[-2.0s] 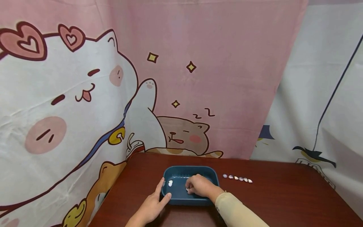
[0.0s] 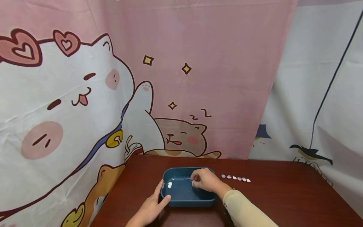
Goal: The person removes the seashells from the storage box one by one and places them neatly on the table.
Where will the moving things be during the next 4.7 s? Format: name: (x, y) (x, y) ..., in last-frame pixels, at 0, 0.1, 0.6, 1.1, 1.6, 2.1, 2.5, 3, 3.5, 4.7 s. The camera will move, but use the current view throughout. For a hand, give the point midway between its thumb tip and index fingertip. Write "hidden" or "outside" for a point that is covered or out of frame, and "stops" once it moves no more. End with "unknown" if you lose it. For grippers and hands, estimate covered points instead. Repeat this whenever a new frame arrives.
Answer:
pale lilac seashell: (193, 182) (194, 181) (206, 171) (240, 170) (253, 182) stops
small white seashell: (170, 183) (170, 183) (170, 183) (170, 183) (170, 183) (170, 183) (170, 183) (170, 183) hidden (192, 187)
right hand: (196, 183) (197, 182) (209, 173) (242, 172) (257, 183) (255, 182) (227, 172) (178, 184) (171, 189) (194, 189)

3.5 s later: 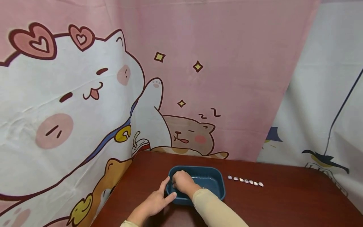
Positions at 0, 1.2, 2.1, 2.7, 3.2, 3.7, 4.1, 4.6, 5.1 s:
small white seashell: hidden (198, 187) (199, 183) (237, 185) (267, 186) stops
right hand: (177, 187) (200, 188) (202, 187) (277, 177) (272, 188) (264, 177) (196, 179) (182, 190) (183, 190)

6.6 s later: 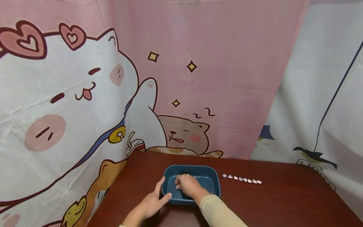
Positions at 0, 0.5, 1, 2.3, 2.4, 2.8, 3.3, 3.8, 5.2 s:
small white seashell: hidden hidden hidden (182, 185) (184, 183) (202, 175) (226, 164) (240, 168) (264, 182)
right hand: (180, 188) (180, 186) (179, 190) (185, 187) (188, 186) (205, 177) (231, 166) (246, 170) (270, 183)

